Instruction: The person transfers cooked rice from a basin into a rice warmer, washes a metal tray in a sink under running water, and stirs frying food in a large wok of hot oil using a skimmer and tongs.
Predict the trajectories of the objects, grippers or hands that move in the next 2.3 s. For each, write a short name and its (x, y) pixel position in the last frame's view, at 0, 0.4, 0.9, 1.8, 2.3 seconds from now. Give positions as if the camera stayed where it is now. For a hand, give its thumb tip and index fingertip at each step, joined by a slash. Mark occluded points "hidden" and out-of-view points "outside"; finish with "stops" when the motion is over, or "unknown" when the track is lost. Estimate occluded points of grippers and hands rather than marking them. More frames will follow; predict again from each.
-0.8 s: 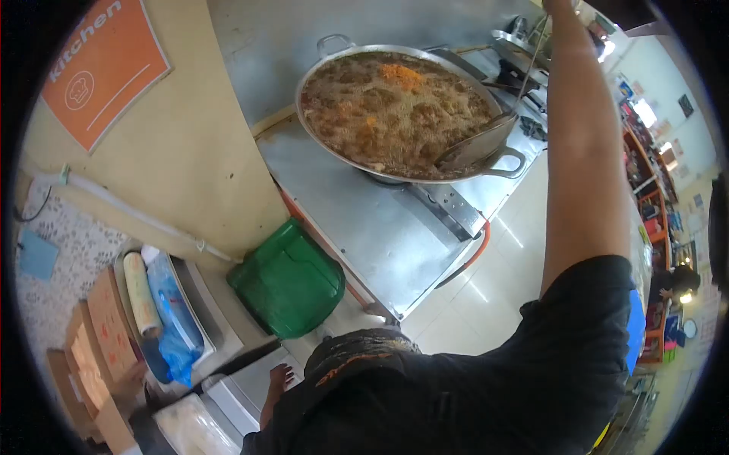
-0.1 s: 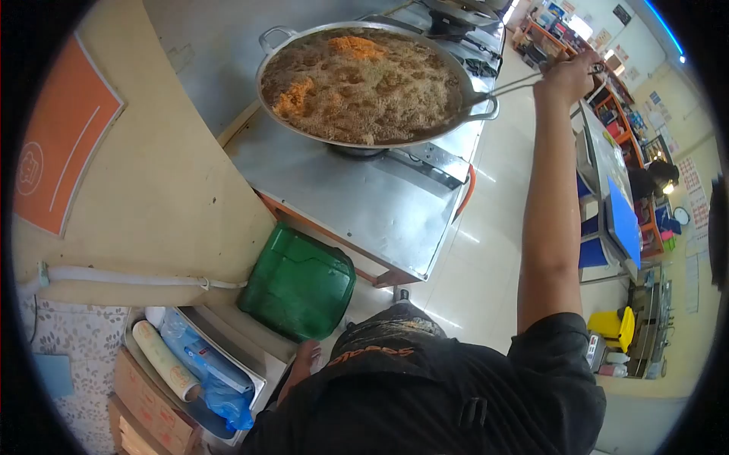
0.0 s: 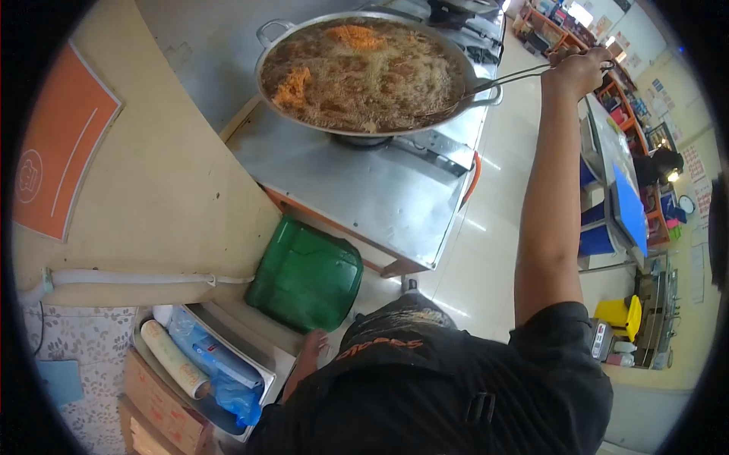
long-handled metal skimmer: (483, 86) (475, 96) (460, 99) (465, 89) (480, 74)
left hand: (319, 330)/(321, 330) (307, 327)/(308, 328) (308, 320)/(310, 321) (314, 323)/(315, 323) (320, 329)/(321, 329)
right hand: (603, 49)/(580, 46) (599, 87)/(570, 82) (572, 95)/(551, 88) (593, 86)/(572, 92) (631, 38)/(613, 49)

